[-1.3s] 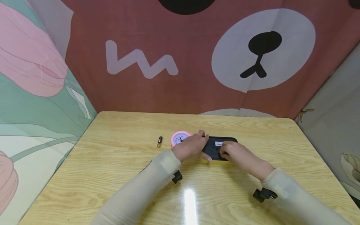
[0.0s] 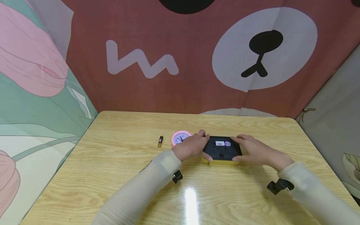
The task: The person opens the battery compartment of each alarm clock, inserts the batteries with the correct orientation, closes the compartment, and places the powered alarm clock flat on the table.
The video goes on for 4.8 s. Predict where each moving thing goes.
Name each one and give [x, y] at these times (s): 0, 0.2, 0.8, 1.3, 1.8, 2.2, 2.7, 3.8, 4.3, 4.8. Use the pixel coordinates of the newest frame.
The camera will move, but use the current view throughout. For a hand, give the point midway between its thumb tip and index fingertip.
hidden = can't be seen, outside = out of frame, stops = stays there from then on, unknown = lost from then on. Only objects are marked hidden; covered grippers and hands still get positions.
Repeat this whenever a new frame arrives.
left hand: [213, 147] [214, 147] [213, 148] [213, 148] [213, 147] [214, 147] [214, 147] [212, 146] [207, 143] [199, 141]

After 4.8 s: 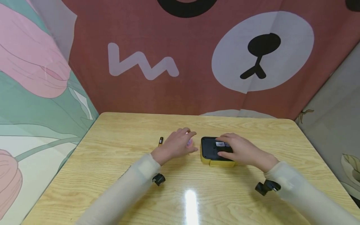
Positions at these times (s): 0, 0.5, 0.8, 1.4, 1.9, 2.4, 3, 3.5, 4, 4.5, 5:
pink round alarm clock: [188, 142] [186, 142] [185, 142] [185, 143] [186, 144] [184, 143] [179, 144] [179, 145] [180, 145] [181, 146] [183, 146]
left hand: [199, 141] [193, 142] [191, 143] [190, 143] [190, 144] [187, 144] [181, 146] [181, 147] [184, 144] [185, 148] [183, 149]
right hand: [219, 147] [211, 148] [207, 148] [202, 148] [202, 149] [202, 149] [200, 151] stops

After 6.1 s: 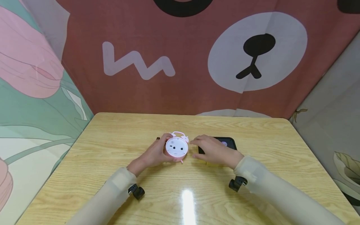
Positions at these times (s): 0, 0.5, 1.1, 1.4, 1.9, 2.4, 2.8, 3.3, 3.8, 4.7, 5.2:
right hand: [192, 150] [191, 151] [190, 150] [190, 150] [189, 150] [186, 150] [183, 150] [181, 151] [181, 152] [185, 156] [184, 154]

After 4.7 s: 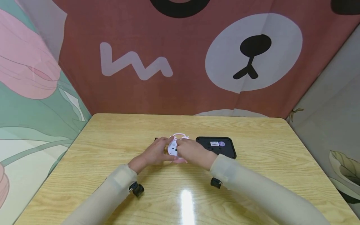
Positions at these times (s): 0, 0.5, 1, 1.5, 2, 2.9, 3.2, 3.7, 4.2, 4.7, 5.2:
white battery cover: [175, 154] [175, 154] [175, 154] [175, 154] [175, 153] [175, 153] [175, 152] [175, 151] [175, 149] [175, 147] [177, 146]

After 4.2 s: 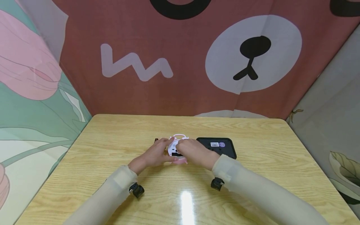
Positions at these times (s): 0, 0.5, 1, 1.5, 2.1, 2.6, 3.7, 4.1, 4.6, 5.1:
white battery cover: [175, 149] [175, 148] [177, 146] [179, 147] [181, 151] [185, 156] [191, 170] [192, 173] [192, 176] [192, 177]
right hand: [183, 155] [184, 154] [185, 153] [187, 151] [191, 157] [194, 159] [201, 169] [202, 172] [202, 175] [201, 177]

